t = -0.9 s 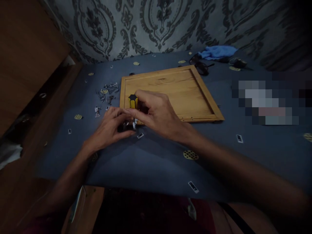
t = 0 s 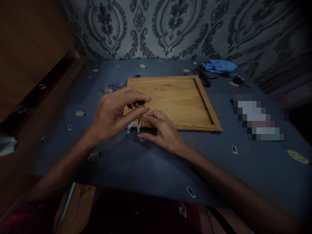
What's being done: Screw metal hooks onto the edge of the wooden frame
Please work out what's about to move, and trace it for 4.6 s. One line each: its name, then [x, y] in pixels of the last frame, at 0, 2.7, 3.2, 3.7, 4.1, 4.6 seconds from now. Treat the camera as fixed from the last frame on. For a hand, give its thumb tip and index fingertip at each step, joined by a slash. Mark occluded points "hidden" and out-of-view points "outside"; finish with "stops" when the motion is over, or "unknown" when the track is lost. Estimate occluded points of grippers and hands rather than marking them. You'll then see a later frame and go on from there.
yellow and black screwdriver: [140, 109] hidden [139, 108] [135, 104] [133, 101] [132, 104]
right hand: [136, 134]/[139, 118] [136, 136]/[140, 125] stops

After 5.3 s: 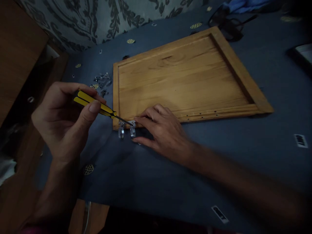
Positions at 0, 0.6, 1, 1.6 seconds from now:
left hand: [100, 97]/[95, 89] [100, 100]/[100, 82] [103, 101]/[98, 81] [101, 98]/[100, 85]

